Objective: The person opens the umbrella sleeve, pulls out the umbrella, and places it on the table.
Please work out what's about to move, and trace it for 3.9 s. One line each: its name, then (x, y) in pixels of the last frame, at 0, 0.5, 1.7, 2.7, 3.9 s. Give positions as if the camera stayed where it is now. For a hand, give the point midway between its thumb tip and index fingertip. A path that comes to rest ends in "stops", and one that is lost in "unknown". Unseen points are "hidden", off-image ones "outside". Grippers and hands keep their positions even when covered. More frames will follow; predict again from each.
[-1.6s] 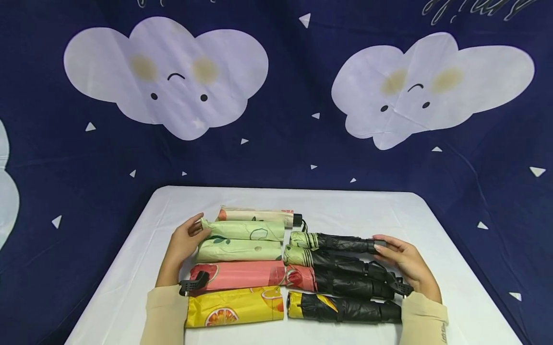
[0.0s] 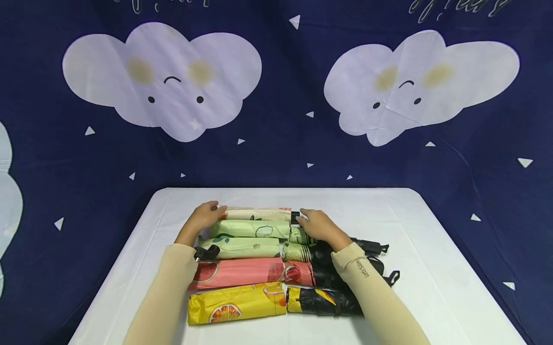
cream fruit-print umbrella sleeve: (256, 215) (256, 215) (255, 215) (255, 192) (269, 234)
black folded umbrella with pink tip: (295, 218) (295, 217) (295, 218) (302, 197) (330, 231)
left hand: (222, 204) (225, 210) (223, 213) (220, 188) (235, 235)
right hand: (300, 213) (298, 214) (299, 216) (307, 195) (327, 233)

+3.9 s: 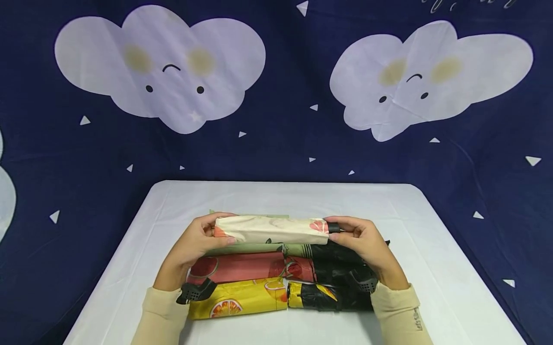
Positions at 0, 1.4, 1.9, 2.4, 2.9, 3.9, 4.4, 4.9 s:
cream fruit-print umbrella sleeve: (271, 230) (276, 223) (276, 217) (262, 210) (247, 199) (229, 203) (247, 207) hidden
black folded umbrella with pink tip: (334, 227) (338, 222) (341, 221) (335, 215) (332, 204) (339, 219) (332, 221) hidden
left hand: (236, 231) (242, 221) (241, 217) (227, 206) (209, 194) (197, 192) (213, 199) unknown
right hand: (330, 229) (334, 222) (339, 218) (350, 213) (363, 203) (380, 217) (369, 220) unknown

